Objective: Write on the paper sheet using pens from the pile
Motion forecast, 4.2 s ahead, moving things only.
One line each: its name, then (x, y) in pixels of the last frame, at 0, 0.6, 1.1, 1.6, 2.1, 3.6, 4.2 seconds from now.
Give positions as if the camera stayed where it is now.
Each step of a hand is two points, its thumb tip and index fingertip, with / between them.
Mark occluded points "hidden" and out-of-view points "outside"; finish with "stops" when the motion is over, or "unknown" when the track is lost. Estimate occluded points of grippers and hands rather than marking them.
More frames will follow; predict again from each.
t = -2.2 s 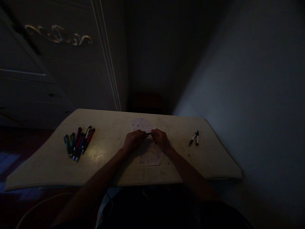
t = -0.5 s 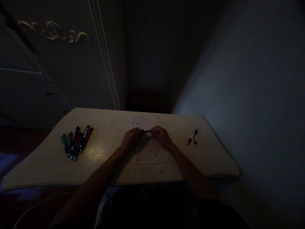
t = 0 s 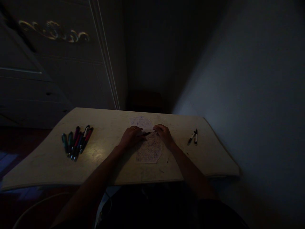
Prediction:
red pen barrel: (142, 135) (141, 135) (141, 131) (144, 133) (145, 130) stops
black pen grip section: (148, 134) (147, 133) (147, 129) (151, 134) (155, 130) stops
left hand: (145, 138)/(143, 130) (139, 135)/(138, 135) (137, 131)/(138, 132) (140, 133)/(141, 134) (140, 130)/(139, 129) (137, 124)/(138, 131) (138, 126)/(138, 130)
right hand: (154, 126)/(154, 130) (165, 126)/(160, 125) (167, 125)/(163, 121) (148, 135)/(146, 131) (154, 131)/(150, 131) stops

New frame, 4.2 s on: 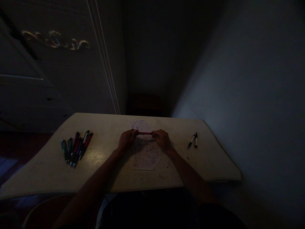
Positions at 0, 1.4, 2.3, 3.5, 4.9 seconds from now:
left hand: (138, 131)/(138, 134) (141, 135)/(139, 128) (139, 133)/(139, 133) (139, 132)/(139, 129) (136, 130)/(134, 138)

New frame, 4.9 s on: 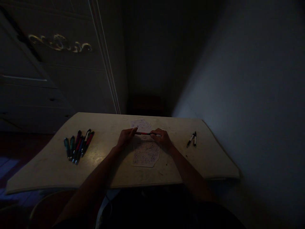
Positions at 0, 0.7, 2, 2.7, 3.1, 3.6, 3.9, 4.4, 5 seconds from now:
left hand: (136, 128)/(134, 137) (134, 127)/(134, 133) (136, 133)/(137, 133) (141, 140)/(141, 139) (141, 137)/(142, 136) (137, 135)/(138, 134) (137, 135)/(139, 133) (139, 136)/(140, 134) (142, 139)/(143, 137)
right hand: (151, 135)/(149, 134) (153, 134)/(151, 132) (156, 135)/(155, 134) stops

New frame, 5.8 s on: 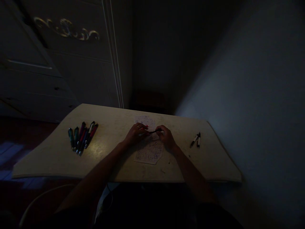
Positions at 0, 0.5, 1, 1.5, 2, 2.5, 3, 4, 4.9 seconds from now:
black pen grip section: (157, 132) (154, 134) hidden hidden hidden (174, 124) (174, 130) hidden hidden
left hand: (149, 135)/(149, 133) (148, 135)/(149, 135) (147, 136)/(149, 136) (147, 138)/(149, 138) (147, 134)/(147, 133) (140, 129)/(141, 126) (137, 130)/(137, 127) (139, 130)/(140, 129) (136, 130)/(138, 127)
right hand: (157, 132)/(156, 131) (152, 136)/(149, 135) (150, 138)/(148, 135) (150, 140)/(148, 137) (151, 137)/(151, 134) (173, 125)/(173, 122) (172, 131)/(170, 129) (153, 138)/(151, 133) (152, 139)/(151, 139)

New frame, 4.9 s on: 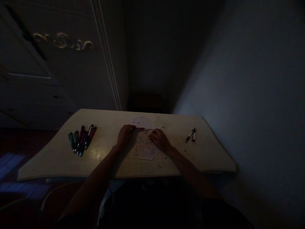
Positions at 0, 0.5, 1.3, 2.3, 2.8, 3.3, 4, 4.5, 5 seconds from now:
thin ink refill: (145, 130) (145, 130) hidden (144, 131) (144, 132) (148, 128) (151, 128) (150, 131) (148, 131)
left hand: (134, 130)/(135, 127) (135, 130)/(137, 129) (142, 132)/(143, 131) (138, 129)/(139, 130) (134, 130)/(136, 130) (133, 128)/(135, 129) (135, 131)/(137, 130) (138, 131)/(139, 132) (139, 132)/(140, 132)
right hand: (149, 138)/(148, 138) (151, 135)/(150, 135) (143, 133)/(142, 132) (150, 131)/(147, 126) (149, 131)/(148, 130) (152, 131)/(151, 129) (153, 131)/(151, 129) (153, 131)/(152, 131) (152, 132)/(151, 132)

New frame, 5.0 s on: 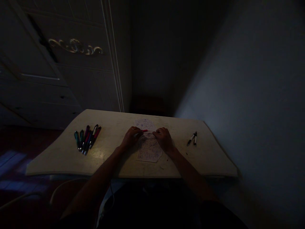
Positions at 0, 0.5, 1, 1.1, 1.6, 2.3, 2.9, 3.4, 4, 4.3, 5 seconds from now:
left hand: (142, 133)/(143, 134) (142, 134)/(144, 134) (143, 135)/(146, 133) (144, 135)/(146, 133) (145, 135)/(146, 134) (140, 129)/(141, 130) (140, 130)/(141, 130) (138, 130)/(140, 130) (137, 129)/(140, 129) (137, 129)/(140, 130) (142, 131)/(143, 132)
right hand: (155, 134)/(153, 134) (154, 135)/(153, 134) (154, 134)/(152, 133) (154, 134)/(152, 133) (153, 134)/(151, 132) (149, 135)/(148, 134) (150, 137)/(149, 135) (150, 138)/(149, 138) (158, 129)/(159, 125) (157, 129)/(158, 125) (155, 130)/(157, 125)

